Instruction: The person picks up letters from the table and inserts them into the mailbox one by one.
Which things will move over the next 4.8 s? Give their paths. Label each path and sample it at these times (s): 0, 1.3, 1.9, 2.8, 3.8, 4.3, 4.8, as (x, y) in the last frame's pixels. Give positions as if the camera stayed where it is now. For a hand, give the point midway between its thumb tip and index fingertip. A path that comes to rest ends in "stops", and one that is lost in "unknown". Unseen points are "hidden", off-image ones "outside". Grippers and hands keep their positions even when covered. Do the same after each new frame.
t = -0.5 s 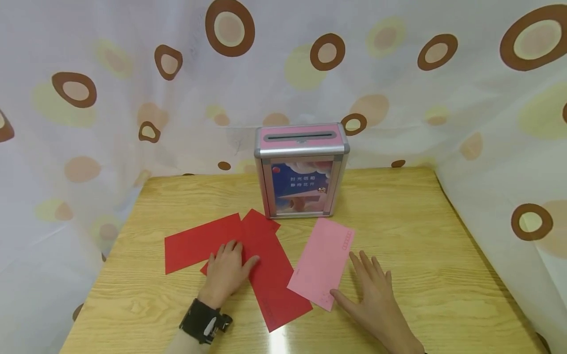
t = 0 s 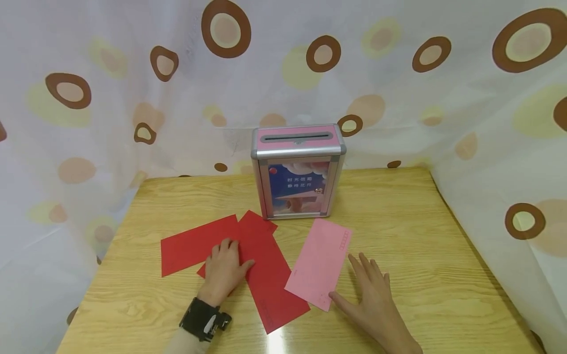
red envelope: (270, 277) (277, 292) (283, 284) (300, 246) (298, 243) (298, 214) (302, 169)
pink envelope: (319, 263) (323, 261) (331, 264) stops
left hand: (253, 250) (261, 249) (268, 239) (290, 250) (287, 252) (290, 226) (290, 189)
right hand: (343, 271) (318, 283) (311, 291) unknown

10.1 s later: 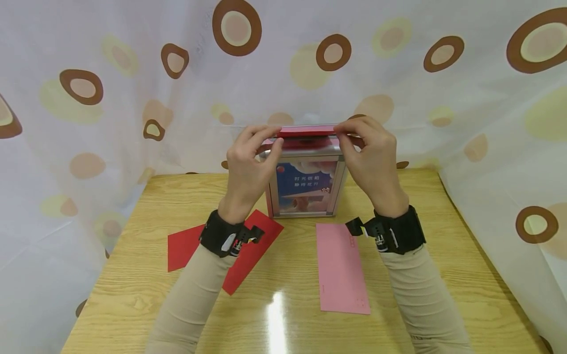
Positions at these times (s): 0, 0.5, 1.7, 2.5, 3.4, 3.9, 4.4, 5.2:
red envelope: (184, 245) (184, 245) (184, 245) (184, 245) (212, 237) (213, 239) (215, 255) (264, 274)
red envelope: (247, 253) (247, 253) (247, 253) (247, 253) (247, 253) (247, 253) (251, 253) (284, 287)
left hand: (288, 136) (285, 137) (289, 165) (271, 254) (223, 231) (220, 234) (224, 248) (261, 255)
right hand: (341, 132) (341, 132) (343, 159) (343, 248) (409, 251) (401, 255) (384, 257) (353, 262)

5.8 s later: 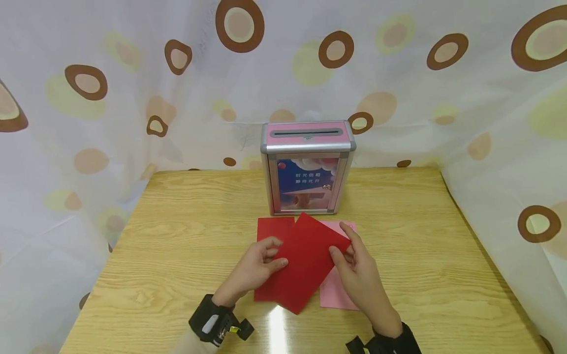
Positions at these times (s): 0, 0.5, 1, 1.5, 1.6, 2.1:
red envelope: (302, 261) (311, 257) (308, 248) (306, 236) (303, 232) hidden
right hand: (338, 237) (338, 232) (335, 226) (332, 221) (333, 218) unknown

